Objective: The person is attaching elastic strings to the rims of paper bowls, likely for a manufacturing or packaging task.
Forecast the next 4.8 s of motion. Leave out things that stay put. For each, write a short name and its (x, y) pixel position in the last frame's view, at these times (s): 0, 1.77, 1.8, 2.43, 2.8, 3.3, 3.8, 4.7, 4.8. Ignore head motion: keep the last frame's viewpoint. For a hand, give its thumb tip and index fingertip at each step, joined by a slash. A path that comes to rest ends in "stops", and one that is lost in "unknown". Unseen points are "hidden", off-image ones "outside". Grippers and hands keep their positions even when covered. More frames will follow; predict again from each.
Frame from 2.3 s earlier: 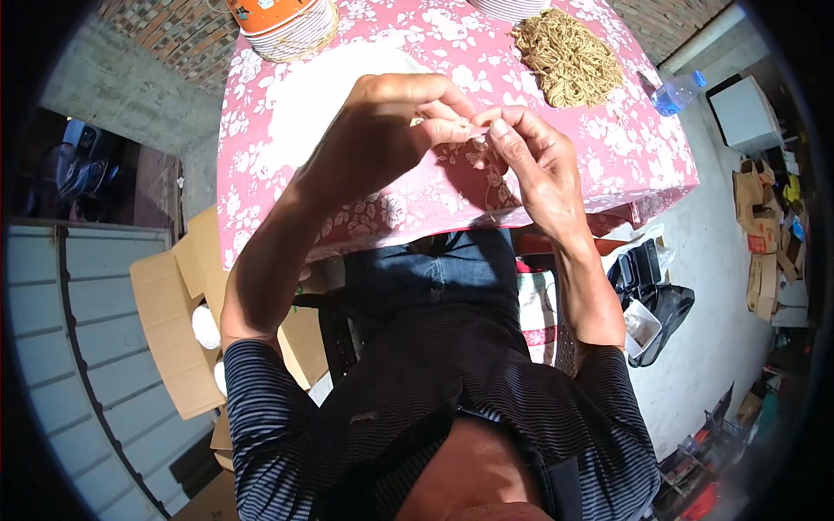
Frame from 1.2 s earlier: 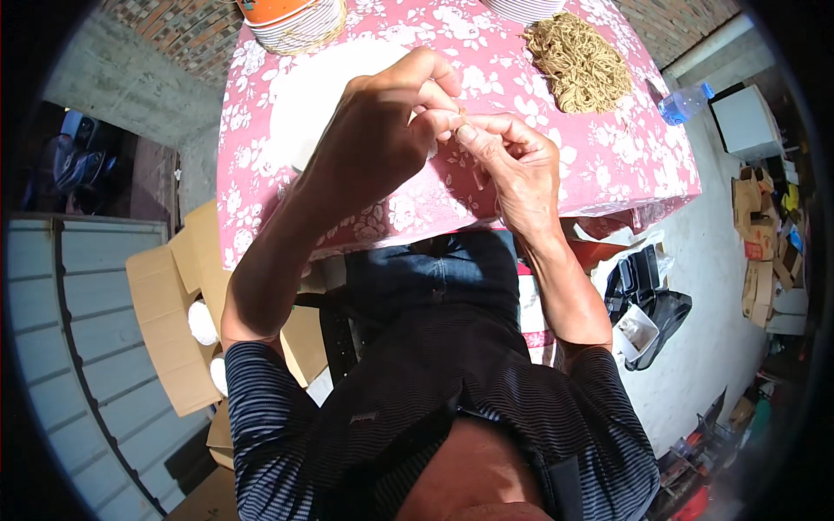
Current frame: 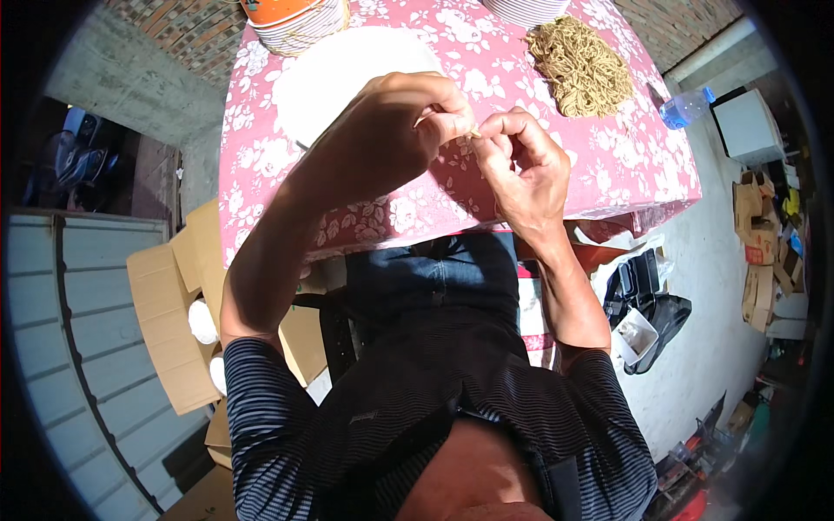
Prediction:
orange paper bowl with white interior: (341, 81) (367, 87) (368, 89) (423, 130) (397, 143) (400, 149) (400, 149) (393, 117) (388, 111)
tan elastic string: (474, 134) (523, 140) (527, 140) (564, 120) (498, 148) (474, 187) (512, 144) (500, 122) (506, 114)
left hand: (455, 121)/(448, 123) (437, 156)/(445, 146) (435, 159)/(441, 149) (337, 113)/(339, 110) (382, 81)/(398, 62) (533, 155)/(524, 133) (530, 100)/(519, 98) (420, 199)/(411, 177) (411, 183)/(405, 166)
right hand: (477, 141)/(479, 133) (577, 141)/(563, 152) (589, 137)/(575, 150) (618, 111)/(607, 128) (525, 164)/(541, 158) (498, 203)/(500, 190) (541, 158)/(559, 102) (572, 109)/(562, 105) (568, 101)/(559, 98)

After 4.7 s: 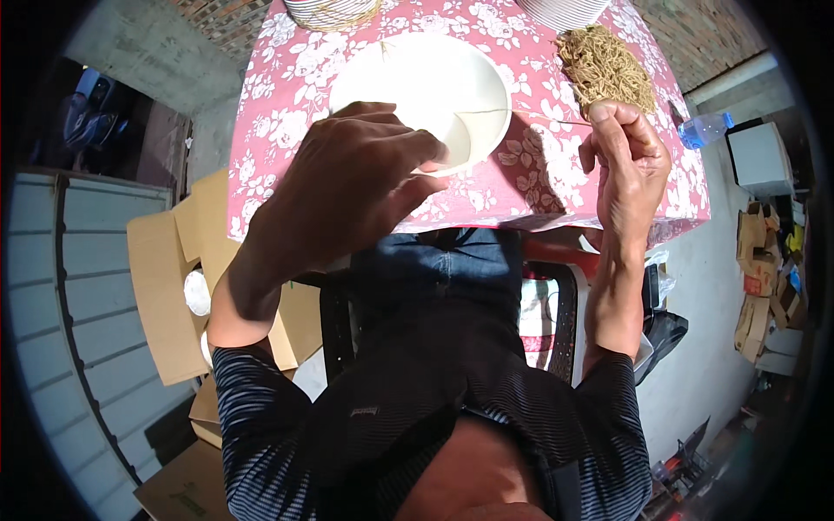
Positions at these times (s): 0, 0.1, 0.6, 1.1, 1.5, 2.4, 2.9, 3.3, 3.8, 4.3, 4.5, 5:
orange paper bowl with white interior: (424, 98) (419, 92) (426, 84) (430, 82) (434, 82) (437, 80) (409, 69) (408, 76) (413, 69) (427, 98) (437, 101) (415, 92)
tan elastic string: (528, 116) (535, 109) (482, 53) (487, 61) (491, 64) (496, 70) (480, 79) (483, 98) (487, 98) (467, 104) (479, 89) (486, 104)
left hand: (442, 183)/(434, 160) (434, 166)/(429, 148) (410, 95)/(427, 71) (430, 98)/(440, 74) (432, 103)/(440, 81) (447, 113)/(452, 87) (447, 134)/(466, 100) (456, 137)/(475, 111) (460, 125)/(457, 126) (442, 85)/(445, 94) (442, 72)/(437, 75) (473, 112)/(478, 104)
right hand: (600, 112)/(590, 107) (597, 104)/(589, 100) (496, 120)/(502, 126) (492, 117)/(498, 123) (492, 116)/(502, 125) (488, 118)/(499, 125) (489, 125)/(494, 125) (494, 139)/(493, 131) (501, 138)/(501, 126) (474, 134)/(468, 120) (472, 119)/(469, 120) (481, 123)/(480, 116)

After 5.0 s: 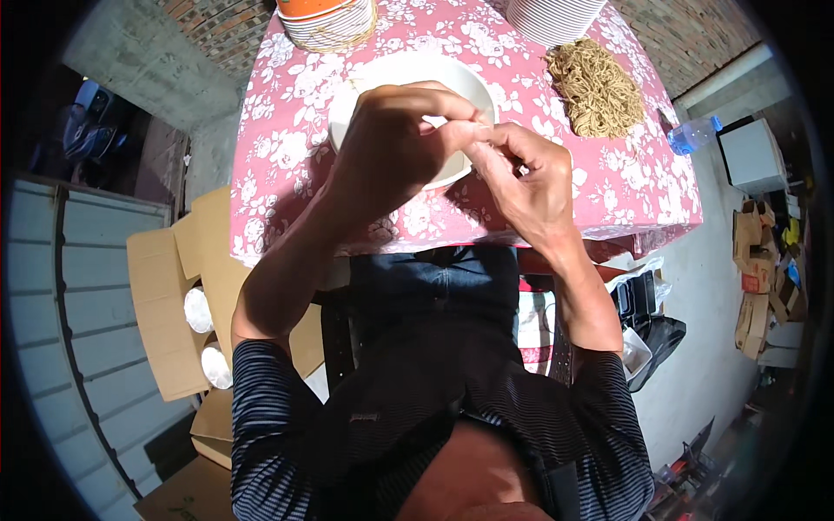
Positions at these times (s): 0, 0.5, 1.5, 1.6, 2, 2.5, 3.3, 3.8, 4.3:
orange paper bowl with white interior: (414, 115) (444, 136) (448, 119) (450, 118) (446, 117) (441, 117) (446, 123) (452, 115) (457, 115)
tan elastic string: (482, 125) (530, 155) (519, 120) (518, 119) (518, 121) (519, 133) (519, 148) (527, 155) (531, 160)
left hand: (469, 134)/(474, 126) (498, 183)/(495, 163) (509, 145)/(504, 145) (509, 143)/(505, 143) (505, 135)/(501, 129) (506, 143)/(501, 134) (503, 170)/(516, 142) (514, 161)/(521, 130) (517, 170)/(519, 146)
right hand: (477, 144)/(476, 137) (555, 162)/(561, 146) (515, 171)/(518, 129) (512, 167)/(516, 129) (517, 149)/(521, 140) (525, 149)/(519, 149) (520, 169)/(533, 174) (530, 167)/(533, 177) (539, 159)/(534, 146)

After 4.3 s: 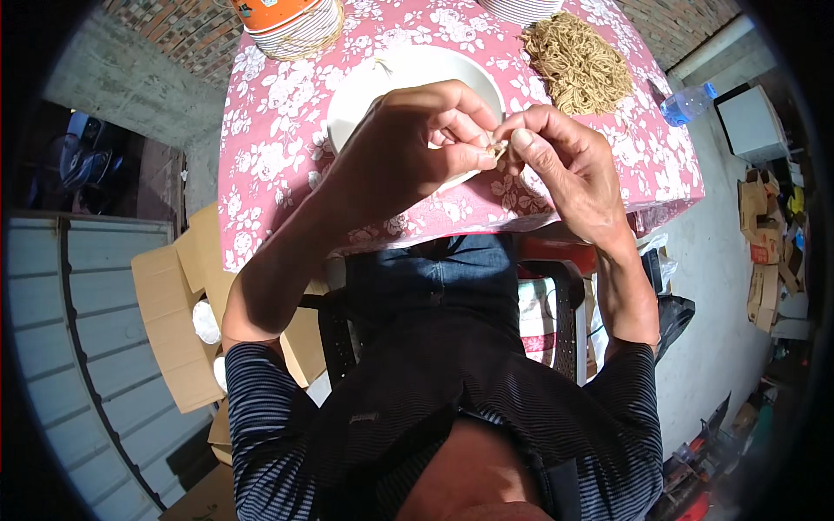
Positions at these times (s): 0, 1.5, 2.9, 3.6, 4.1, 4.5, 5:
orange paper bowl with white interior: (414, 111) (410, 114) (402, 123) (449, 110) (402, 107) outside outside
tan elastic string: (499, 147) (496, 144) (525, 131) (536, 126) (392, 76) hidden hidden
left hand: (484, 160)/(485, 134) (474, 147)/(467, 159) (493, 159)/(499, 142) (457, 187)/(460, 180) (341, 60)/(323, 31) (174, 50)/(163, 44) outside
right hand: (506, 146)/(501, 132) (500, 148)/(501, 140) (525, 137)/(519, 145) (555, 117)/(558, 124) (431, 172)/(448, 102) outside outside

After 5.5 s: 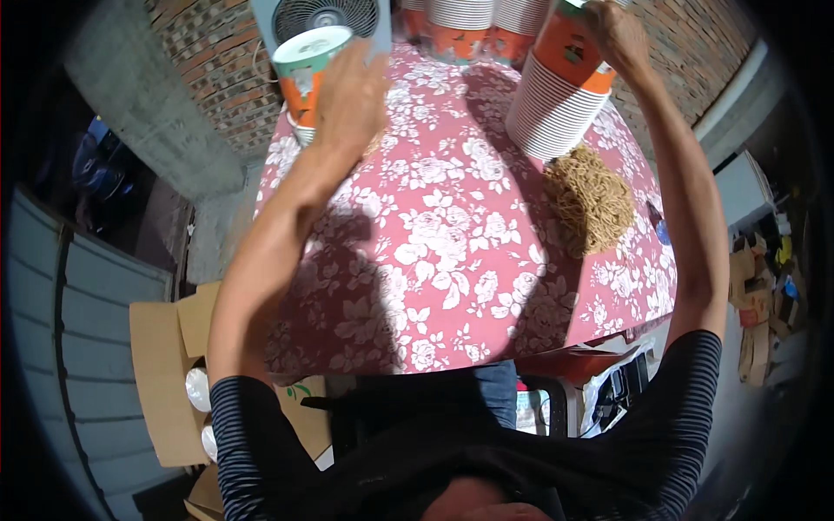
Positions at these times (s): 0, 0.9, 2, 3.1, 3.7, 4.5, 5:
orange paper bowl with white interior: (575, 43) (569, 54) hidden (465, 225) (460, 238) stops
tan elastic string: hidden hidden hidden (590, 244) (569, 282) (482, 341) (492, 323)
left hand: (386, 76)/(390, 53) (558, 130)/(549, 123) (588, 121)/(567, 64) (481, 306)/(487, 292) (552, 306)/(547, 303) (473, 355)/(462, 375) (455, 341)/(452, 360)
right hand: (580, 18)/(590, 13) (580, 15)/(576, 12) (714, 20)/(699, 14) (596, 248)/(601, 243) (571, 305)/(564, 312) (504, 345)/(498, 324) (546, 304)/(536, 297)

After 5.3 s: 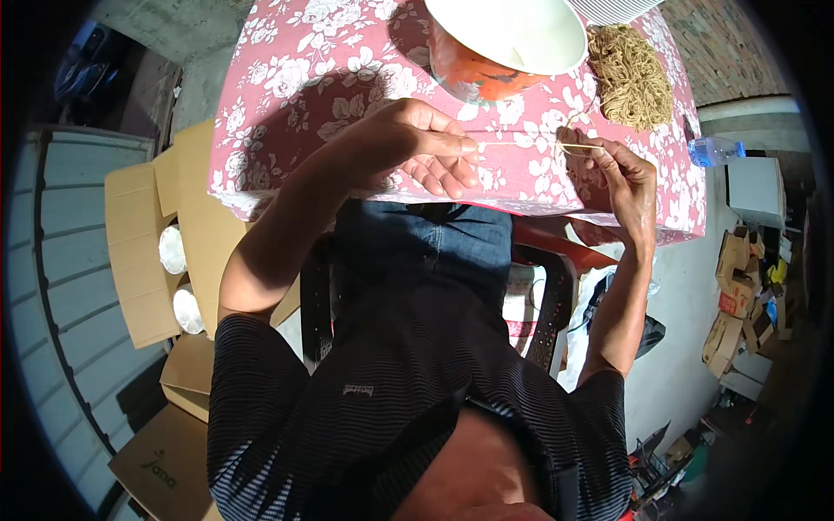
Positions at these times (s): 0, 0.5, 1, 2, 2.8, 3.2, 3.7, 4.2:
orange paper bowl with white interior: (502, 39) (502, 39) (502, 39) (504, 43) (504, 41) (503, 37) (495, 29) (486, 24)
tan elastic string: (537, 143) (513, 168) (510, 149) (536, 100) (533, 94) (535, 96) (535, 110) (537, 103)
left hand: (472, 143)/(468, 165) (481, 164)/(470, 176) (469, 145)/(453, 142) (508, 97)/(521, 72) (514, 101)/(523, 69) (516, 103)/(528, 76) (535, 84)/(540, 83) (530, 73)/(517, 63)
right hand: (595, 151)/(585, 143) (550, 192)/(562, 139) (524, 160)/(520, 159) (542, 119)/(541, 120) (538, 112)/(538, 112) (540, 111)/(539, 111) (538, 109)/(539, 112) (551, 101)/(549, 76)

